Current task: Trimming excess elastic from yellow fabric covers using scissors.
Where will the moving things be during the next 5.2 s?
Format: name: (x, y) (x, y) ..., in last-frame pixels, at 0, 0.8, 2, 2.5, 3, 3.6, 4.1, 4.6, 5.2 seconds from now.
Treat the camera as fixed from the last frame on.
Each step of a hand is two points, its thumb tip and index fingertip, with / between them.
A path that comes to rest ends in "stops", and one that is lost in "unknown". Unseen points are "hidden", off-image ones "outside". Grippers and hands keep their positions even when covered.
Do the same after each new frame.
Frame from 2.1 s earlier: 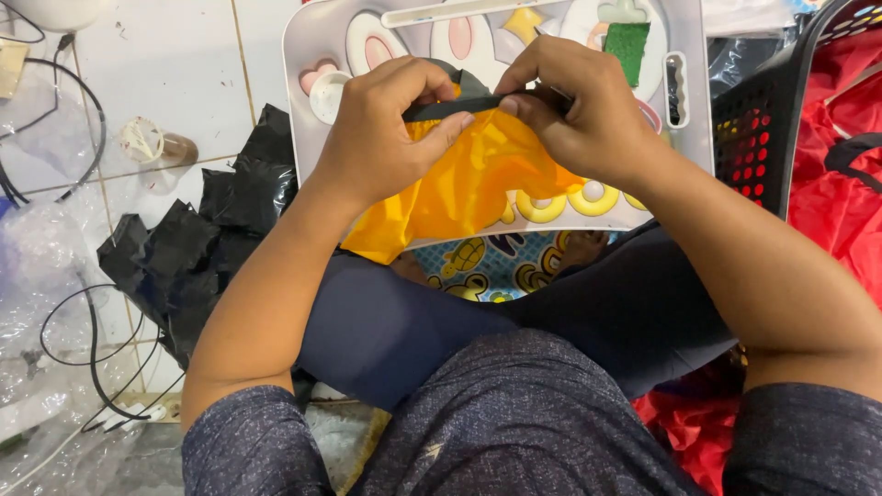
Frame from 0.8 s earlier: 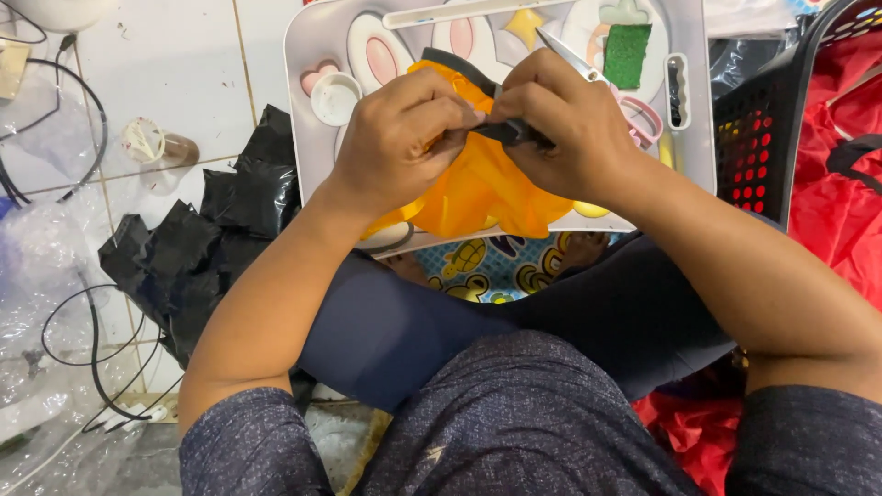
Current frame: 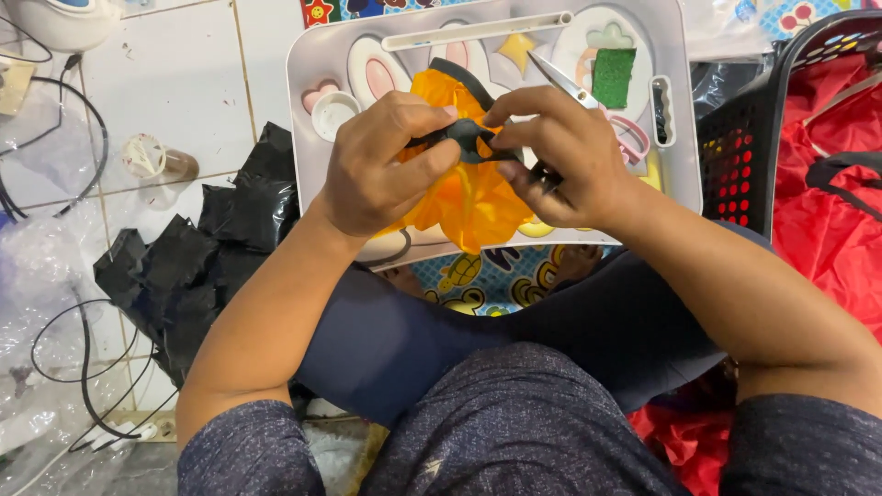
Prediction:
yellow fabric cover with dark elastic: (466, 179) (464, 187) (458, 193) (456, 195) (457, 192) (474, 178) (469, 171) (469, 175) (468, 179)
small black thread snips: (543, 171) (524, 139) (511, 147) (509, 148) (539, 120) (542, 127) (539, 105) (512, 123) (510, 127)
left hand: (456, 141)/(454, 146) (453, 149)/(443, 149) (451, 148)/(445, 153) (449, 149)/(443, 146) (449, 143)/(441, 137) (451, 149)/(459, 107) (463, 122)/(456, 102) (465, 129)/(457, 108) (465, 134)/(458, 114)
right hand: (500, 155)/(503, 140) (503, 161)/(501, 118) (501, 165)/(498, 127) (499, 169)/(499, 129) (513, 142)/(520, 97) (495, 148)/(503, 126) (520, 123)/(529, 82) (511, 140)/(511, 106) (507, 142)/(508, 112)

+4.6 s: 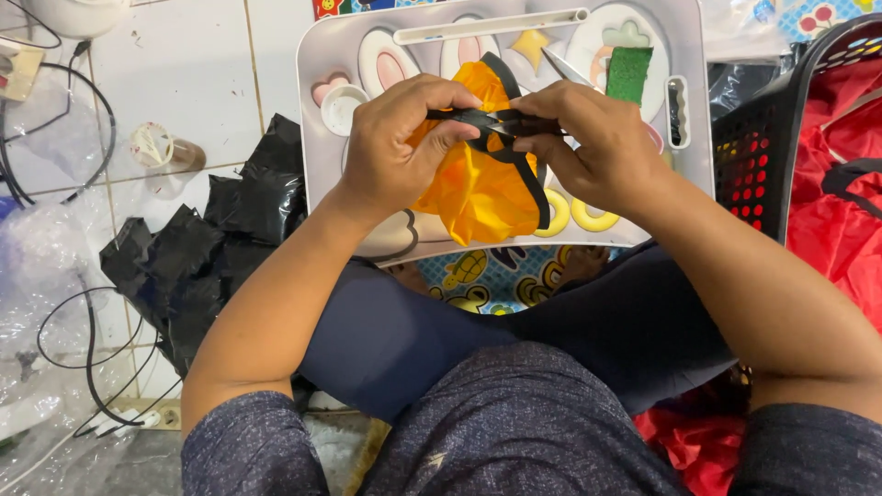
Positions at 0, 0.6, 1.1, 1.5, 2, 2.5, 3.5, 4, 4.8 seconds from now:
yellow fabric cover with dark elastic: (480, 175) (478, 179) (475, 181) (476, 184) (472, 183) (478, 176) (462, 174) stops
right hand: (523, 141)/(524, 106) (519, 143)/(521, 112) (519, 148)/(521, 113) (520, 148)/(526, 110) (520, 144)/(519, 115) (526, 144)/(526, 115) (516, 151)/(529, 126) (507, 146)/(522, 119) (510, 149)/(521, 119)

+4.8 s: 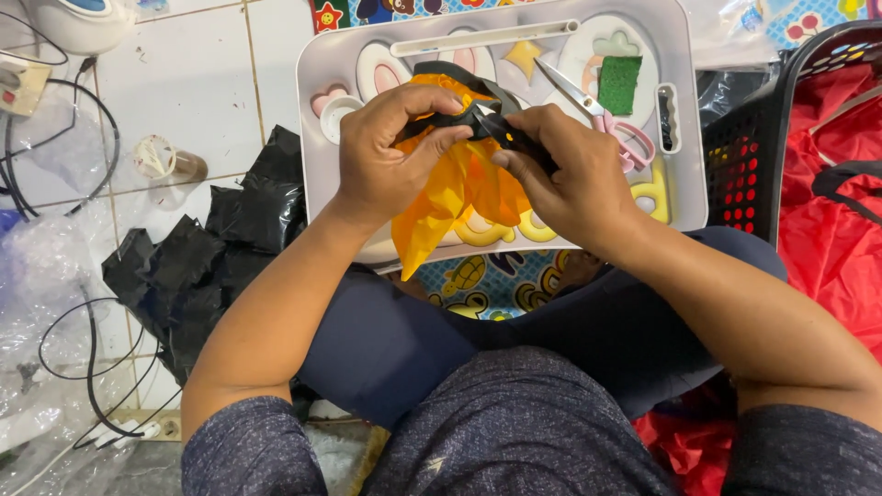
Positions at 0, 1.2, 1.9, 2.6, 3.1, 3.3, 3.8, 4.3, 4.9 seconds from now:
yellow fabric cover with dark elastic: (452, 176) (472, 186) (468, 187) (467, 189) stops
left hand: (467, 131)/(454, 110) (465, 141)/(472, 116) stops
right hand: (503, 154)/(513, 125) (534, 136)/(525, 106) (528, 138)/(519, 112) (528, 146)/(519, 112) (532, 143)/(526, 111) (526, 146)/(519, 115) stops

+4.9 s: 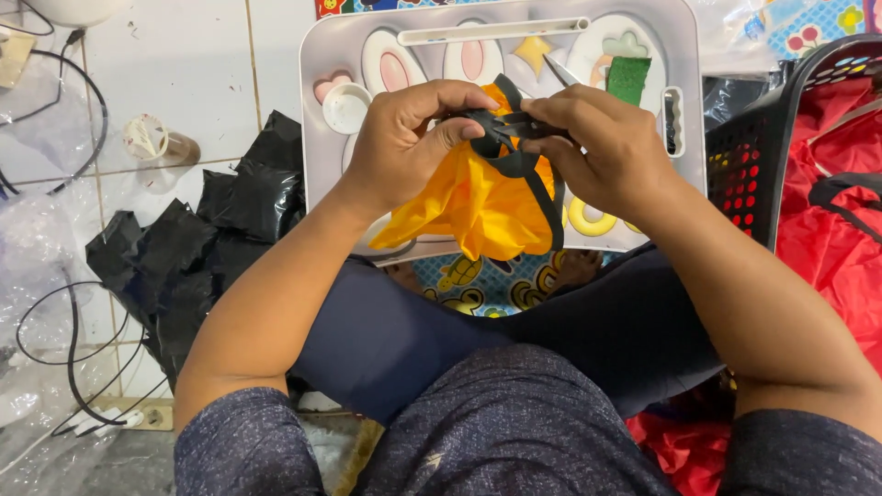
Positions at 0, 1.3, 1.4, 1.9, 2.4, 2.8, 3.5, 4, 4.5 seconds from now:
yellow fabric cover with dark elastic: (477, 187) (475, 187) (477, 186) (474, 190) (474, 186) (472, 180) (476, 174) (468, 168) (468, 164)
small black thread snips: (525, 125) (524, 128) (526, 127) (532, 131) (527, 130) (543, 127) (549, 114) (536, 135) (534, 134)
left hand: (480, 131)/(491, 111) (484, 135)/(489, 114) (483, 132)/(488, 111) (484, 135)/(492, 114) (484, 136)/(492, 113) (484, 135)/(484, 111) (483, 136)/(477, 111) (482, 121)/(464, 104) (482, 119)/(470, 114)
right hand: (537, 138)/(535, 107) (534, 141)/(534, 113) (534, 142)/(535, 116) (533, 149)/(532, 114) (532, 143)/(535, 117) (532, 149)/(539, 114) (536, 134)/(549, 102) (521, 152)/(531, 117) (515, 150)/(529, 117)

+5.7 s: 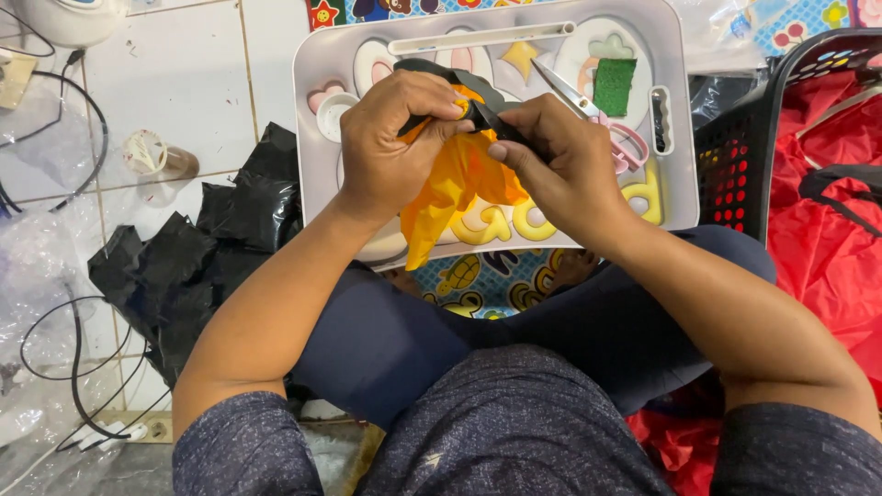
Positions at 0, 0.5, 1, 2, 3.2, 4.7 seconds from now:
yellow fabric cover with dark elastic: (455, 165) (463, 160) (459, 157) (454, 157) (408, 217) (436, 196)
small black thread snips: (507, 132) (573, 108) (552, 179) stops
pink-handled scissors: (551, 84) (551, 84) (597, 111) (612, 39) (563, 106) (607, 62)
left hand: (464, 120)/(453, 115) (446, 105)/(424, 94) (434, 93)/(412, 71) (429, 87)/(411, 67) (406, 110)/(405, 82) (442, 131)/(424, 107)
right hand: (498, 148)/(505, 128) (570, 126)/(585, 106) (611, 134)/(627, 130) (627, 106)/(642, 83) (625, 145)/(607, 105) (627, 106)/(640, 91)

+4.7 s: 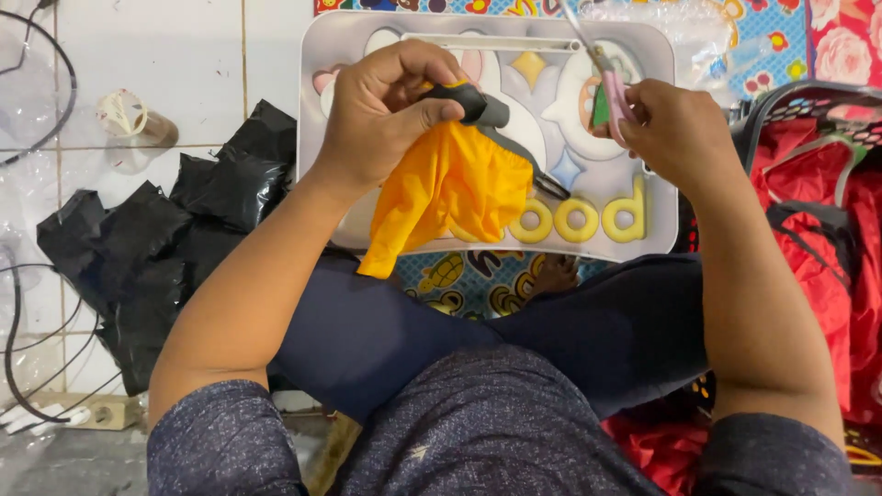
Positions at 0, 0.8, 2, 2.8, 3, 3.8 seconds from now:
yellow fabric cover with dark elastic: (448, 179) (474, 170) (486, 175) (484, 182) (484, 181) (489, 191)
pink-handled scissors: (606, 76) (552, 128) (552, 74) stops
left hand: (461, 114)/(447, 87) (473, 130)/(461, 78) (482, 139)/(482, 96) (488, 143)/(485, 119) (492, 140)/(491, 119) (484, 130)/(490, 125)
right hand: (618, 121)/(630, 108) (575, 151)/(588, 154) (506, 152)/(518, 113) (510, 140)/(523, 125) (519, 138)/(530, 129) (525, 137)/(523, 114)

